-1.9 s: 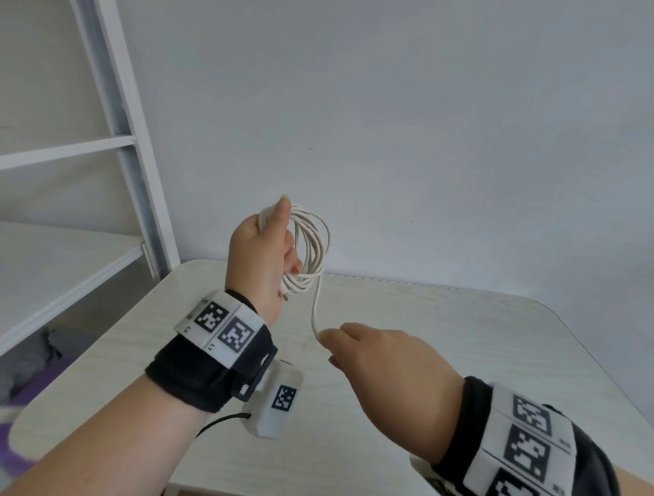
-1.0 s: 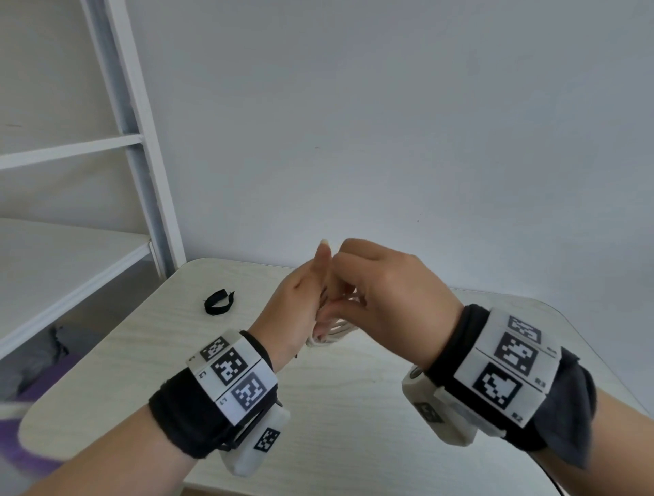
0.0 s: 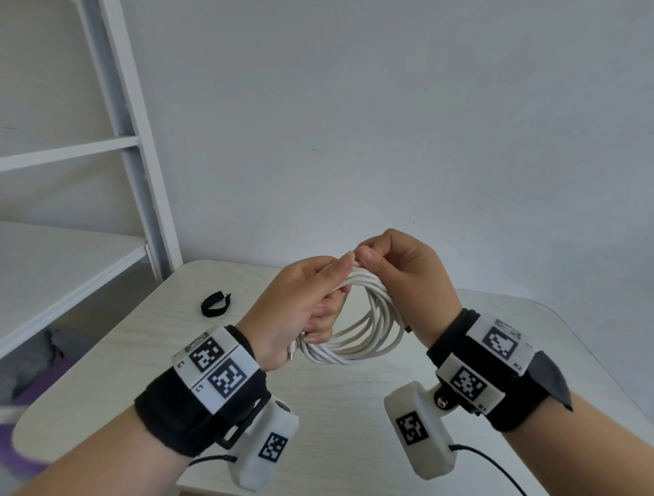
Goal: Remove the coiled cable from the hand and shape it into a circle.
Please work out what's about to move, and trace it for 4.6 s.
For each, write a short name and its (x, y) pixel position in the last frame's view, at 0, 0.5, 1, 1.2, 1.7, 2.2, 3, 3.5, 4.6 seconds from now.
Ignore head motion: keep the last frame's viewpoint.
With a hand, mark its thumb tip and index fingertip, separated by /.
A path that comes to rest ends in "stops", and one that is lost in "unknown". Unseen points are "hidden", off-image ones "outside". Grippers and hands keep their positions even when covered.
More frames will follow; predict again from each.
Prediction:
white cable: (353, 319) (326, 291) (316, 295) (303, 301) (262, 313) (240, 307) (235, 323) (246, 300) (265, 291)
left hand: (351, 254)/(342, 291) (318, 220)/(324, 260) (311, 239)/(318, 232) (296, 245)/(303, 254) (264, 253)/(274, 262) (228, 252)/(236, 261) (236, 261)/(232, 309) (207, 256)/(247, 265) (250, 322)/(244, 308)
right hand: (356, 249)/(365, 266) (353, 249)/(342, 255) (330, 246)/(327, 253) (313, 249)/(312, 260) (273, 258)/(266, 268) (253, 267)/(251, 280) (233, 279)/(249, 289) (256, 257)/(260, 271) (277, 252)/(276, 263)

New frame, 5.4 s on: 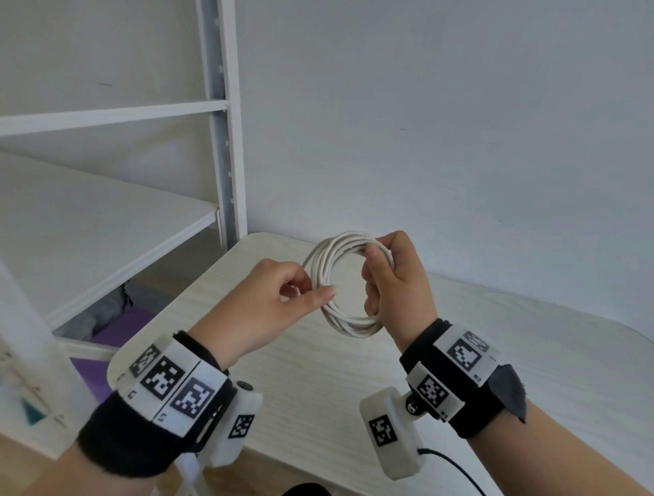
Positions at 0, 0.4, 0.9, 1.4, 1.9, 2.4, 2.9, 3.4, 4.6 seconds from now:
white cable: (350, 284) (351, 284) (353, 280) (351, 282) (326, 304) (305, 317) (280, 313) (264, 304) (255, 309)
left hand: (337, 289)/(316, 302) (303, 300)/(314, 293) (329, 297)/(331, 284) (314, 268)/(340, 285) (306, 244)/(325, 276) (293, 252)/(304, 274) (267, 261)/(273, 276) (247, 254)/(265, 255) (232, 258)/(240, 276)
right hand: (369, 247)/(372, 258) (367, 247)/(372, 259) (374, 244)/(374, 257) (368, 243)/(369, 258) (333, 257)/(339, 271) (296, 268)/(304, 281) (273, 259)/(281, 274) (272, 228)/(263, 254) (280, 277)/(270, 275)

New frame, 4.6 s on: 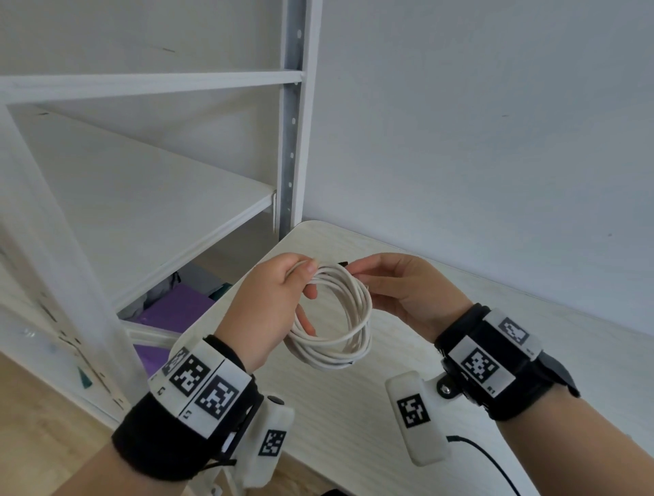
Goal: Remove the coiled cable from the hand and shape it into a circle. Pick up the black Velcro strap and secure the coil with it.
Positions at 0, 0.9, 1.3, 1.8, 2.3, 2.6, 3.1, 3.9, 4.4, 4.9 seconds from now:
white cable: (330, 316) (325, 338) (381, 357) (585, 460) (635, 481) (620, 472) (616, 467) (615, 468) (637, 476) outside
black Velcro strap: (343, 265) (352, 266) (442, 248) (576, 331) outside outside outside outside outside outside
left hand: (310, 256)/(321, 279) (311, 273)/(324, 291) (366, 281)/(380, 308) (585, 358)/(609, 384) (621, 374)/(653, 412) (613, 364)/(636, 404) (625, 365)/(637, 394) (607, 368)/(649, 385) (627, 376)/(646, 394) (647, 387)/outside
right hand: (357, 282)/(345, 277) (355, 269)/(355, 267) (430, 247)/(434, 235) (558, 348)/(547, 340) outside outside outside outside outside/(649, 422) outside

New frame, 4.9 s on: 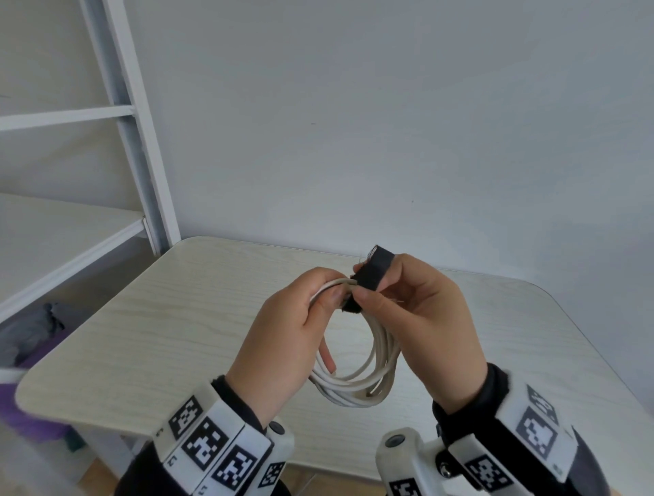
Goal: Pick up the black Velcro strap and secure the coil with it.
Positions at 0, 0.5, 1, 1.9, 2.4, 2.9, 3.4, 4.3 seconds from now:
white cable: (354, 345) (354, 346) (350, 342) (357, 358) (355, 354) (350, 341) (348, 332) (341, 355)
black Velcro strap: (369, 277) (370, 274) (371, 276) (371, 275) (365, 287) (359, 289) (349, 284) (350, 299)
left hand: (341, 285)/(360, 289) (337, 283)/(356, 278) (332, 280)/(358, 281) (345, 289)/(373, 293) (347, 291)/(370, 293) (343, 280)/(344, 272) (336, 267)/(337, 263) (339, 278)/(341, 285)
right hand: (356, 294)/(376, 302) (363, 282)/(381, 292) (360, 289)/(364, 289) (375, 256)/(376, 257) (359, 279)/(381, 280) (346, 279)/(344, 293) (338, 274)/(352, 260) (336, 303)/(346, 290)

